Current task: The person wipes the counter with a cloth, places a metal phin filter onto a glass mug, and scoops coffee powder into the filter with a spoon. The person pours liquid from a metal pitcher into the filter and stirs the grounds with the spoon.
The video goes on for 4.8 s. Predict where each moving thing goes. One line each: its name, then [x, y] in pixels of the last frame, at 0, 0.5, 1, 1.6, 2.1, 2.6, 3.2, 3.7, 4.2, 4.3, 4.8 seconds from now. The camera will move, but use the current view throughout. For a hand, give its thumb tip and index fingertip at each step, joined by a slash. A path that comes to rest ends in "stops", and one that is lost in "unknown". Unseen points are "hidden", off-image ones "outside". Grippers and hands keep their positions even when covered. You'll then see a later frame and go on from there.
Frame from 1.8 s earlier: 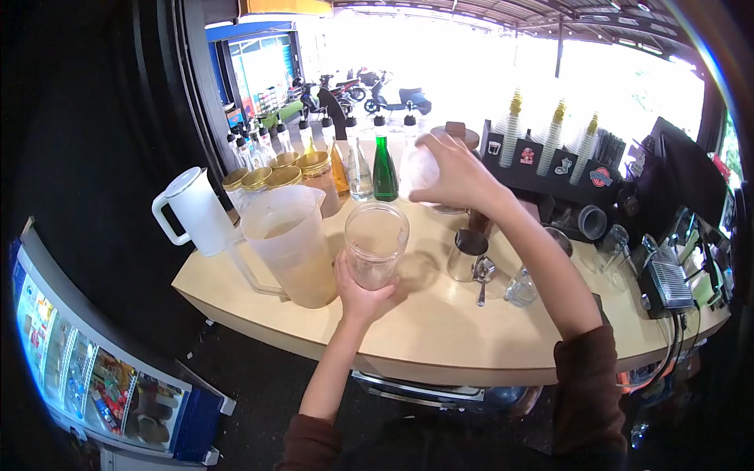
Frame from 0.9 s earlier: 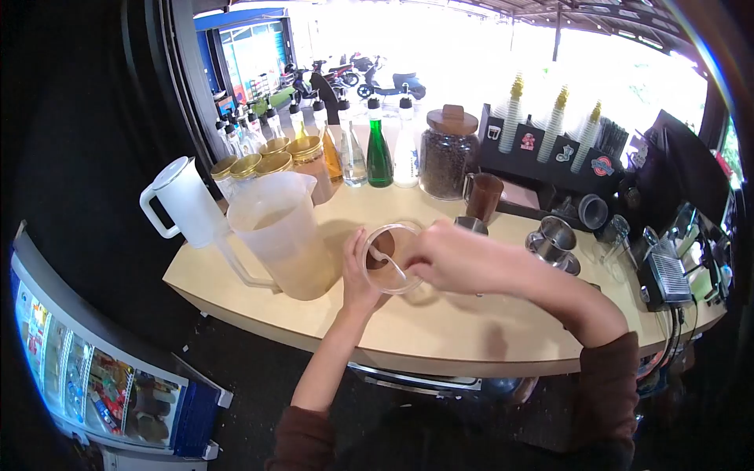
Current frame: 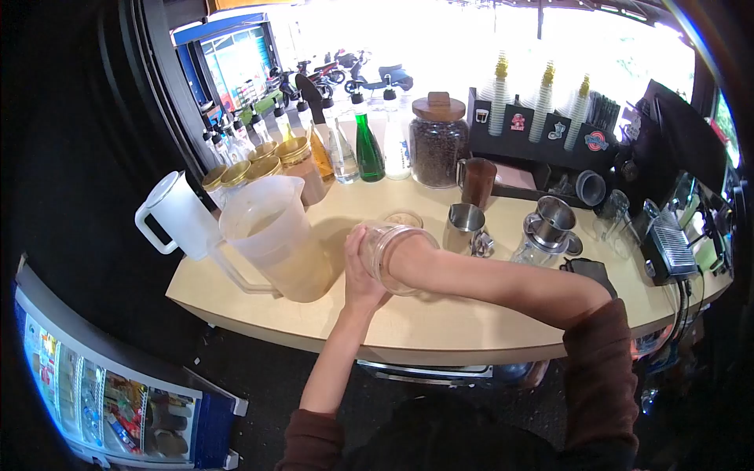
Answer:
clear plastic jar: [389, 256] [387, 254] [387, 255] [389, 240] [406, 241] [391, 228] [389, 221] stops
white plastic spoon: hidden hidden hidden hidden [441, 220] [561, 189] [586, 202] [578, 199] [579, 196] [580, 195] [586, 198]
left hand: [403, 269]/[362, 229] [405, 269]/[359, 229] [406, 270]/[360, 230] [399, 268]/[356, 228] [417, 276]/[372, 234] [427, 263]/[375, 231] [426, 257]/[386, 226] [421, 261]/[378, 226] stops
right hand: [389, 273]/[382, 259] [377, 269]/[377, 253] [383, 270]/[375, 254] [408, 254]/[406, 255] [471, 220]/[464, 219] [584, 202]/[572, 196] [603, 219]/[598, 206] [595, 215]/[589, 205] [595, 211]/[590, 200] [596, 213]/[591, 202] [600, 216]/[596, 203]

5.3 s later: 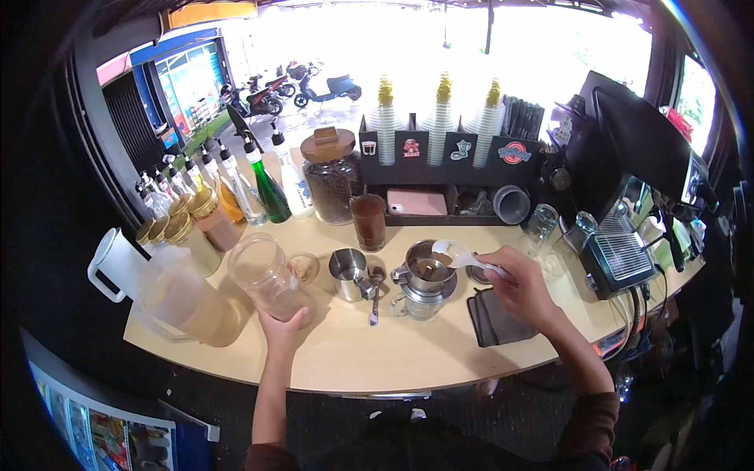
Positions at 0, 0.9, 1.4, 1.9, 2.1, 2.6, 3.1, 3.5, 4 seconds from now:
white plastic spoon: [463, 257] [258, 276] [264, 270] [261, 271] [262, 273] [262, 273] hidden hidden hidden
small steel pitcher: [349, 273] [349, 273] [349, 273] [346, 280] [345, 286] [359, 333] [472, 323] [505, 295] [492, 268]
metal phin filter: [428, 267] [428, 267] [428, 267] [428, 267] [428, 267] [428, 267] [428, 267] [427, 276] [423, 292]
glass mug: [421, 303] [421, 303] [421, 303] [421, 303] [421, 303] [421, 303] [421, 303] [424, 311] [417, 325]
left hand: [303, 311]/[266, 280] [306, 310]/[263, 287] [299, 307]/[255, 288] [293, 310]/[247, 292] [291, 310]/[247, 291] [262, 309]/[239, 299] [419, 304]/[390, 259] [437, 310]/[409, 249] [423, 334]/[405, 266]
right hand: [488, 273]/[479, 259] [268, 251]/[265, 244] [358, 297]/[356, 278] [342, 302]/[345, 304] [350, 301]/[347, 310] [394, 331]/[393, 340] [520, 308]/[518, 320] [547, 281]/[544, 293] [527, 241]/[537, 252]

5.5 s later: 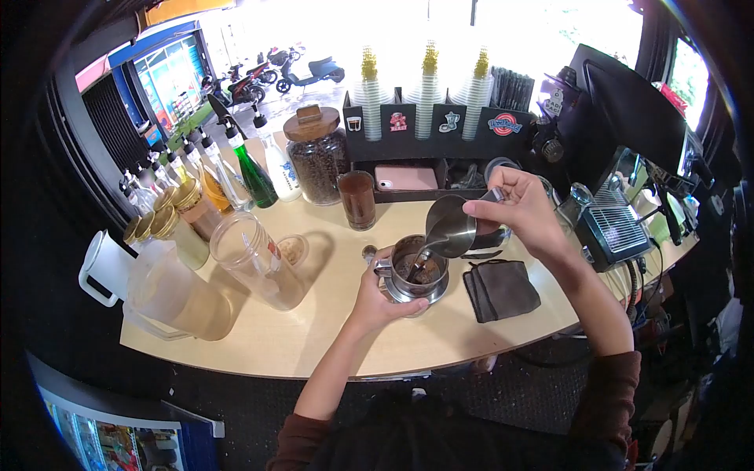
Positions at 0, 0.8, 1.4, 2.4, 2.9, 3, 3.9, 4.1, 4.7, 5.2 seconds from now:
small steel pitcher: [459, 226] [467, 212] [470, 219] [486, 235] [491, 278] [487, 279] [492, 322] stops
metal spoon: [369, 256] [369, 256] [369, 256] [369, 256] [369, 256] [369, 276] [344, 247] [359, 248] [344, 280] [443, 253]
left hand: [427, 303]/[405, 248] [426, 303]/[404, 248] [427, 304]/[405, 250] [425, 309]/[400, 248] [373, 285]/[367, 281] [372, 284]/[367, 282] [337, 271]/[346, 273] [365, 275]/[380, 277] [381, 286]/[393, 279] [420, 297]/[387, 236]
right hand: [467, 208]/[497, 202] [471, 191]/[502, 191] [472, 192]/[502, 190] [489, 192]/[516, 197] [512, 242]/[522, 254] [504, 250]/[516, 262] [473, 285]/[477, 263] [401, 342]/[393, 312] [402, 302]/[403, 288] [476, 254]/[471, 247]

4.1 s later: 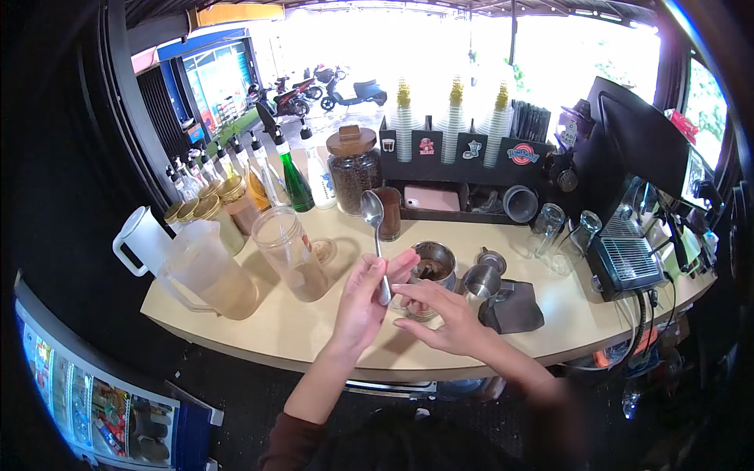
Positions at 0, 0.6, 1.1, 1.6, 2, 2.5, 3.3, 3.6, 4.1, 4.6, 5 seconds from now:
metal spoon: [378, 241] [364, 260] [433, 247] [407, 238] [396, 248] [414, 258] [443, 256] [448, 263] [447, 267] [456, 263] [453, 261]
left hand: [379, 260]/[391, 264] [391, 271]/[402, 268] [426, 293]/[404, 239] [431, 299]/[422, 255] [430, 300]/[422, 255] [434, 295]/[426, 251] [423, 292]/[421, 236] [423, 291]/[416, 233] [417, 293]/[427, 237] [423, 290]/[433, 235] [417, 291]/[433, 239]
right hand: [402, 321]/[398, 292] [407, 287]/[409, 275] [473, 255]/[468, 246] [445, 253]/[441, 244] [439, 269]/[430, 259] [445, 276]/[434, 260] [453, 274]/[453, 263] [451, 284]/[449, 277] [460, 281]/[451, 275] [471, 274]/[461, 271] [466, 269]/[456, 267]

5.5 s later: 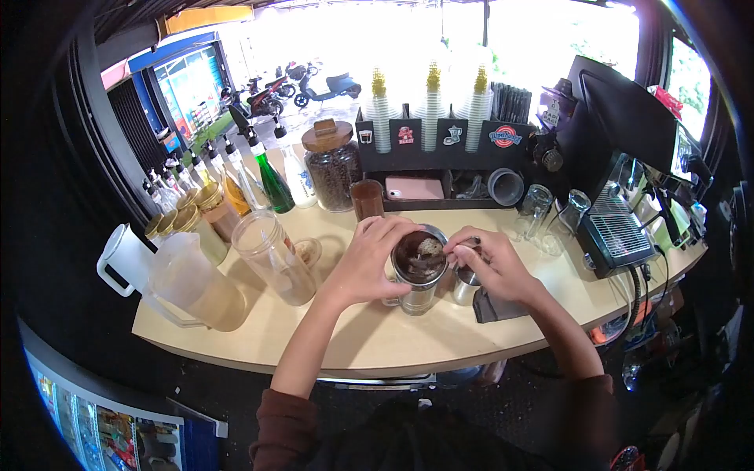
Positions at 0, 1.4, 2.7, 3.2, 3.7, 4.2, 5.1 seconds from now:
metal spoon: [443, 251] [433, 238] [441, 253] [445, 253] [443, 256] [444, 256] [419, 248]
left hand: [407, 286]/[418, 229] [418, 284]/[430, 228] [434, 271]/[403, 226] [435, 270]/[400, 224] [433, 276]/[411, 225] [426, 274]/[411, 223] [425, 263]/[419, 241]
right hand: [455, 255]/[446, 252] [431, 237]/[440, 232] [450, 262]/[445, 257] [459, 257]/[453, 252] [453, 259]/[446, 256] [455, 252]/[446, 256] [425, 245]/[426, 237]

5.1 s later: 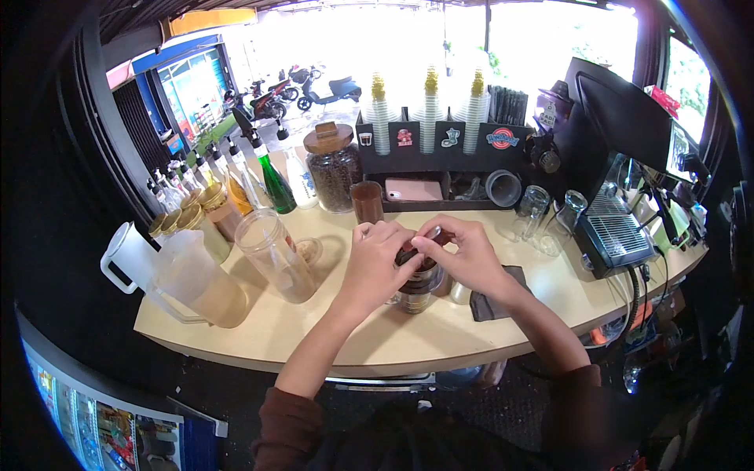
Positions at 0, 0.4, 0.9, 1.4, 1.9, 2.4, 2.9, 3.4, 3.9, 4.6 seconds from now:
small steel pitcher: [462, 291] [462, 291] [485, 250] [442, 163] [414, 175] [407, 183] [399, 183] [391, 184] [372, 188] hidden
metal spoon: [415, 245] [400, 237] [379, 243] [382, 245] [387, 245] [388, 246] [382, 245] [367, 240] [353, 243] [361, 242]
left hand: [421, 259]/[414, 238] [406, 245]/[401, 242] [373, 239]/[373, 238] [375, 244]/[376, 242] [381, 246]/[381, 243] [380, 246]/[382, 243] [375, 246]/[377, 243] [356, 240]/[357, 237] [342, 242]/[345, 238] [352, 241]/[354, 236]
right hand: [419, 241]/[421, 234] [495, 261]/[495, 257] [497, 258]/[501, 266] [494, 202]/[508, 208] [464, 196]/[483, 197] [457, 201]/[476, 197] [462, 203]/[482, 202] [464, 199]/[482, 197] [455, 191]/[473, 190] unknown

